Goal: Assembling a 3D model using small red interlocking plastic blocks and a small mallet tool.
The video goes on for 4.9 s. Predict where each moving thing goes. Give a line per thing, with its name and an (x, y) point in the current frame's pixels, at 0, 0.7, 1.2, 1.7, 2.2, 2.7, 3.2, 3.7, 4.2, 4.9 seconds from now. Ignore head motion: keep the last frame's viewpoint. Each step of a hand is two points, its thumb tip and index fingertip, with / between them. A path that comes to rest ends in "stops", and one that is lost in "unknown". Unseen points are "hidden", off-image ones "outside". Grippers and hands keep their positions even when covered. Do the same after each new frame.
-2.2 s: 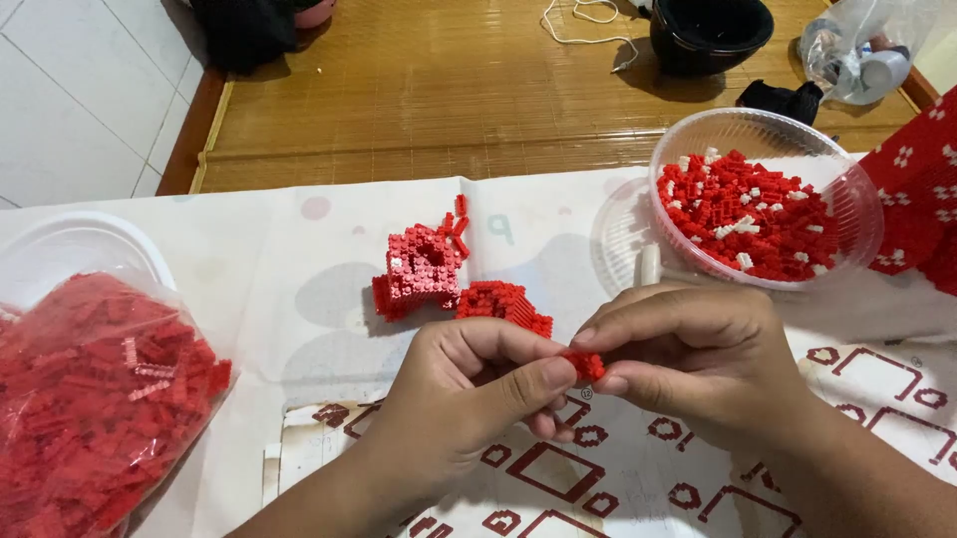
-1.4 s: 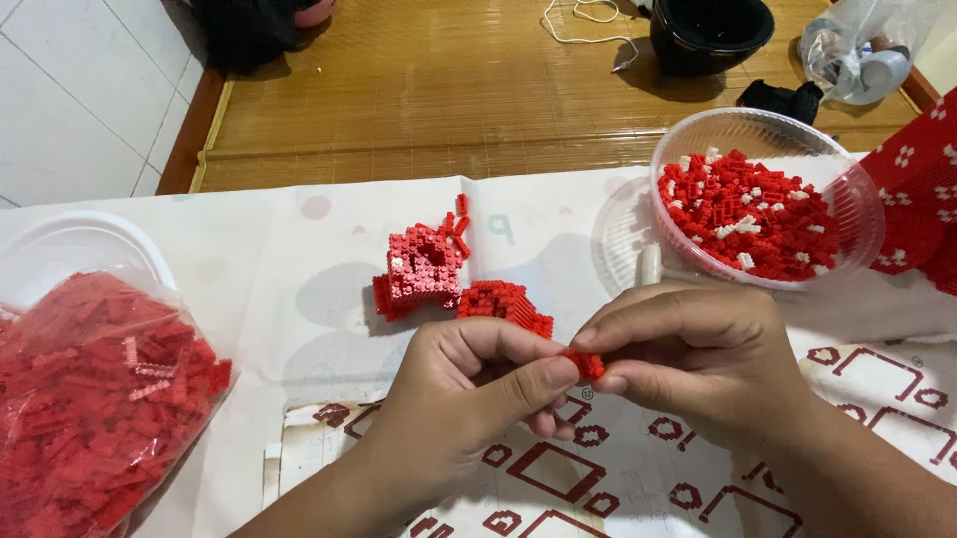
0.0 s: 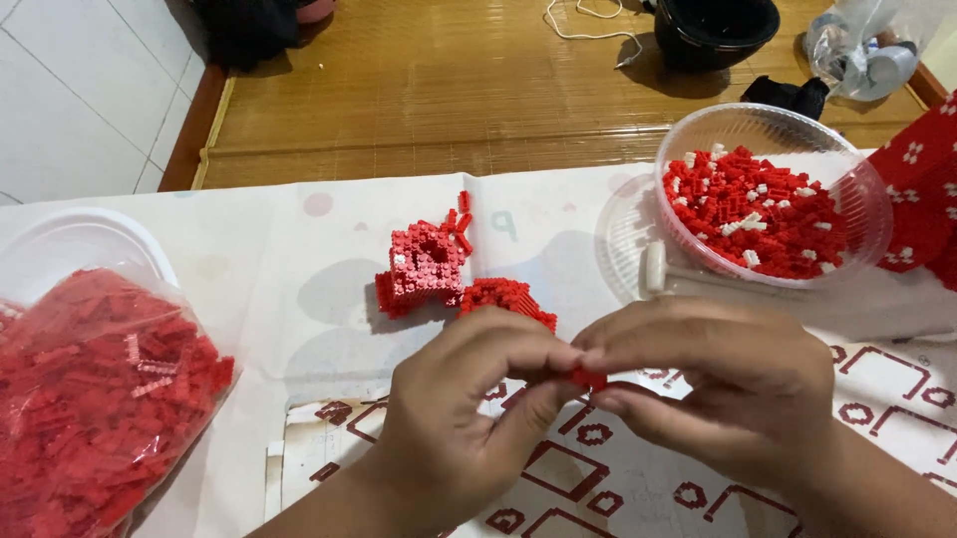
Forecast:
hollow red block model: (505, 300) (505, 300) (505, 300) (505, 300) (505, 300) (505, 300) (551, 358) (577, 312) (551, 312) (568, 324)
small red block cluster: (588, 377) (593, 395) (594, 397) (594, 391) (596, 326) hidden hidden hidden (631, 271) (636, 284)
left hand: (569, 379)/(578, 357) (572, 395)/(581, 374) (578, 398)/(587, 377) (575, 389)/(589, 370) (511, 306)/(522, 283) (491, 359)/(487, 258) (524, 367)/(547, 302) (558, 346)/(567, 283) (516, 303)/(532, 316) (539, 319)/(555, 309)
right hand: (593, 402)/(584, 363) (598, 414)/(610, 386) (602, 414)/(609, 388) (597, 404)/(607, 380) (594, 354)/(592, 310) (616, 294)/(588, 291) (569, 408)/(544, 288) (586, 365)/(616, 257) (627, 273)/(625, 250) (617, 290)/(652, 267)

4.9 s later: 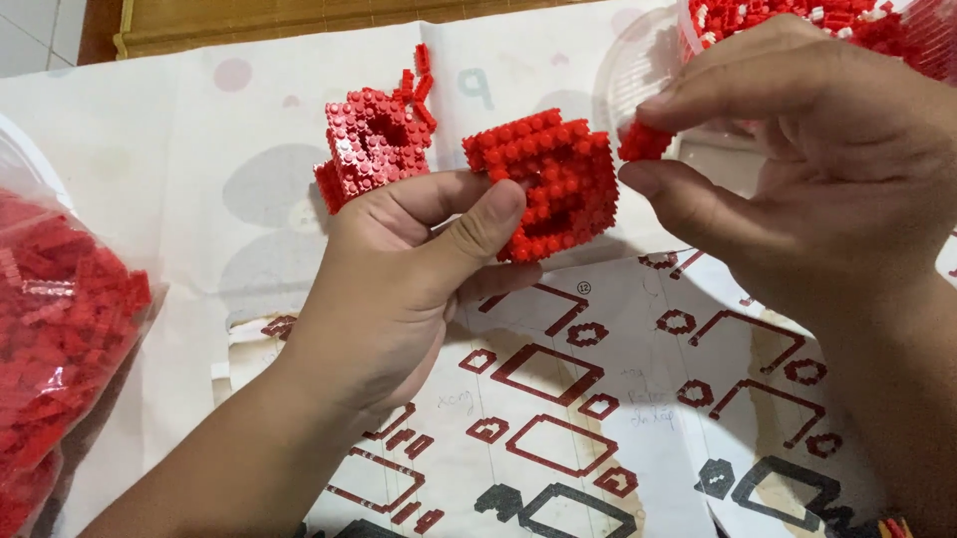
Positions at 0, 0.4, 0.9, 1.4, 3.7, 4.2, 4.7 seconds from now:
hollow red block model: (549, 182) (557, 187) (551, 172) (550, 163) (532, 167) (535, 172) (540, 170)
small red block cluster: (643, 140) (610, 168) (611, 174) (609, 163) hidden hidden (577, 213)
left hand: (513, 191)/(537, 182) (511, 192)/(542, 183) (511, 198)/(539, 181) (520, 208)/(554, 169) (512, 204)/(528, 185) (521, 217)/(529, 209) (527, 227)/(540, 213)
right hand: (617, 152)/(667, 111) (589, 183)/(621, 122) (593, 200)/(617, 129) (606, 198)/(610, 119) unknown

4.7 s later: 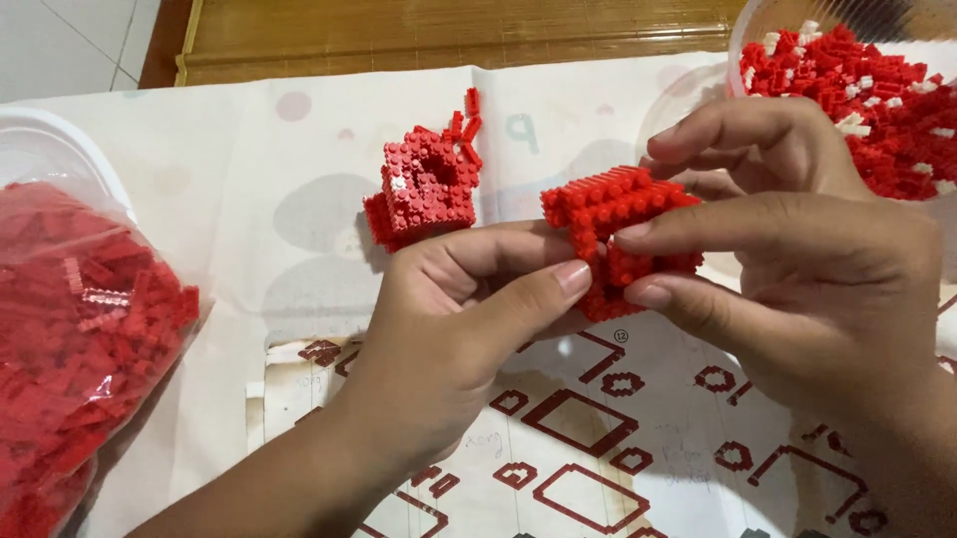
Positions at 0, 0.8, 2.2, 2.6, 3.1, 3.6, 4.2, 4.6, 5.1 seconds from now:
hollow red block model: (616, 232) (616, 233) (617, 241) (619, 242) (635, 247) (642, 255) stops
left hand: (580, 274)/(591, 260) (588, 276)/(605, 265) (592, 283)/(604, 284) (595, 280)/(604, 269) (600, 286)/(606, 273) (577, 274)/(606, 279) (595, 284)/(612, 287) (595, 285)/(607, 283) (597, 288)/(611, 293)
right hand: (633, 286)/(641, 224) (618, 284)/(629, 226) (629, 270)/(625, 241) (613, 271)/(626, 235) (643, 298)/(712, 168) (626, 282)/(631, 178) (629, 284)/(625, 194) (623, 287)/(636, 186) (618, 291)/(637, 186)

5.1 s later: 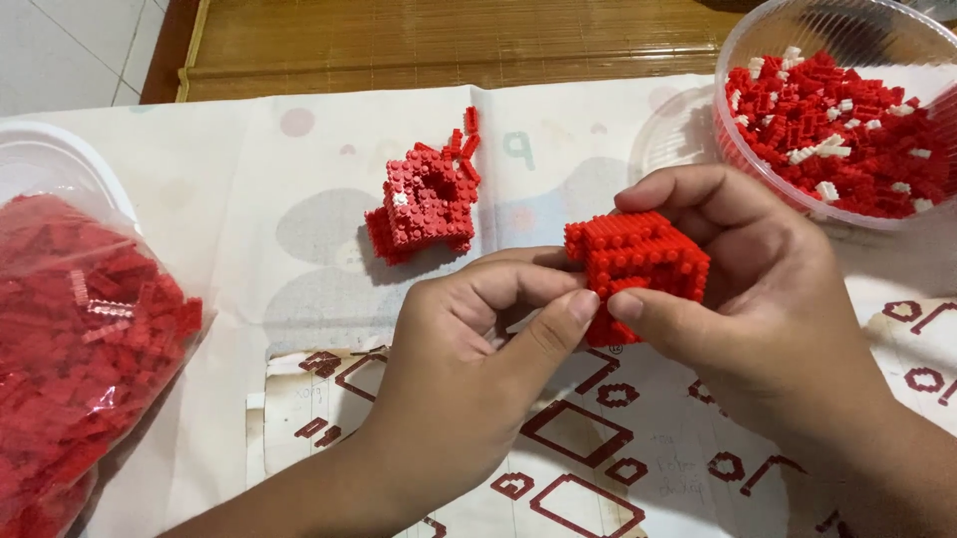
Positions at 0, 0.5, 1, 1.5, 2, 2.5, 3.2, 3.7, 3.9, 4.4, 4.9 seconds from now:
hollow red block model: (639, 272) (639, 272) (642, 277) (648, 284) (648, 288) (647, 288) (612, 250) (637, 288) (630, 302) (614, 314) (609, 315)
left hand: (589, 300)/(603, 304) (588, 305)/(593, 306) (591, 295)/(606, 289) (598, 304)/(612, 306) (600, 309)/(613, 314) (600, 312)/(608, 315) (559, 257)/(572, 254) (543, 274)/(557, 217) (601, 324)/(590, 218) (601, 327)/(608, 256) (616, 354)/(610, 253)
right hand: (610, 302)/(627, 202) (606, 302)/(629, 205) (629, 294)/(609, 209) (625, 301)/(608, 219) (631, 304)/(609, 222) (625, 305)/(606, 221) (626, 347)/(605, 164) (649, 351)/(621, 221) (638, 359)/(610, 227) (627, 350)/(580, 241) (628, 352)/(576, 242)

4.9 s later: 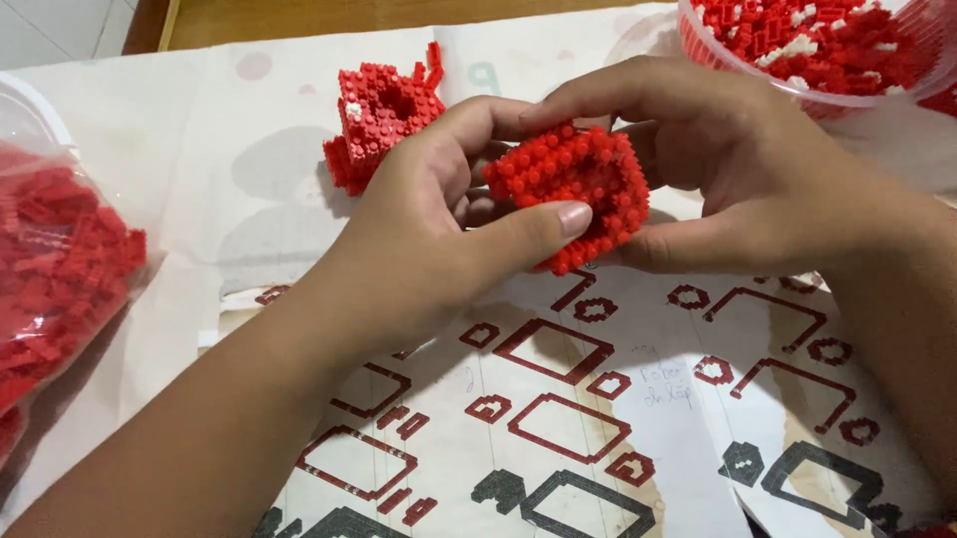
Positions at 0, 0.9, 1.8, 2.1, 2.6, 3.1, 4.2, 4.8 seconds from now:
hollow red block model: (576, 194) (590, 199) (582, 215) (568, 215) (522, 151) (520, 181) (519, 192) (526, 199)
left hand: (581, 216)/(574, 132) (543, 158)/(569, 141) (591, 220)/(549, 78) (608, 313)/(583, 63) (576, 236)/(533, 111) (569, 244)/(544, 134) (554, 255)/(540, 148) (561, 264)/(549, 156)
right hand: (600, 241)/(536, 117) (610, 238)/(525, 123) (619, 257)/(521, 162) (588, 239)/(517, 151) (656, 89)/(640, 41) outside (813, 7)/(805, 9) (739, 66)/(721, 66)

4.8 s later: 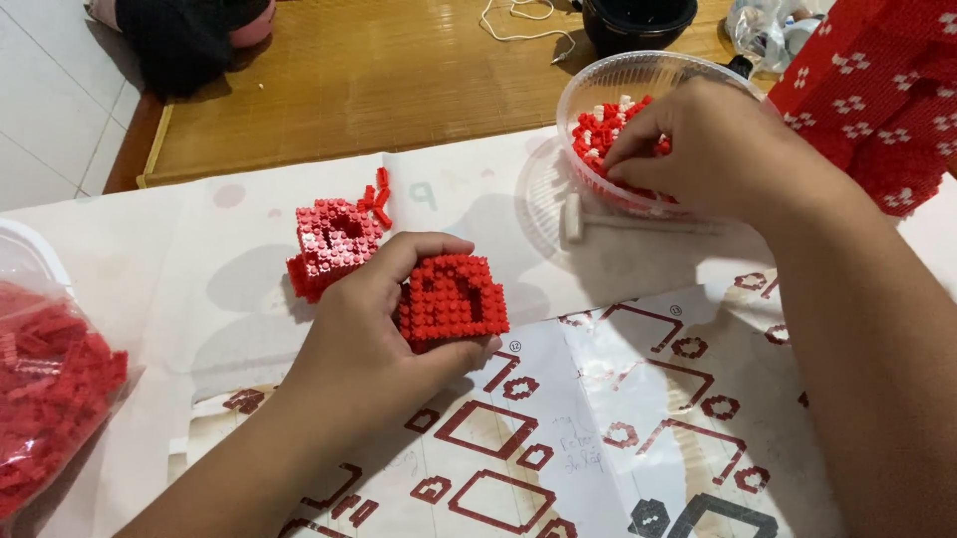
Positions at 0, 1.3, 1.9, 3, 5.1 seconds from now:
hollow red block model: (453, 299) (454, 302) (455, 302) (460, 307) (459, 281)
left hand: (485, 352)/(470, 261) (484, 354)/(476, 263) (483, 354)/(478, 265) (504, 360)/(454, 265) (419, 262)/(469, 223)
right hand: (623, 175)/(611, 174) (606, 158)/(599, 167) (633, 127)/(623, 108) (508, 299)/(505, 269) unknown

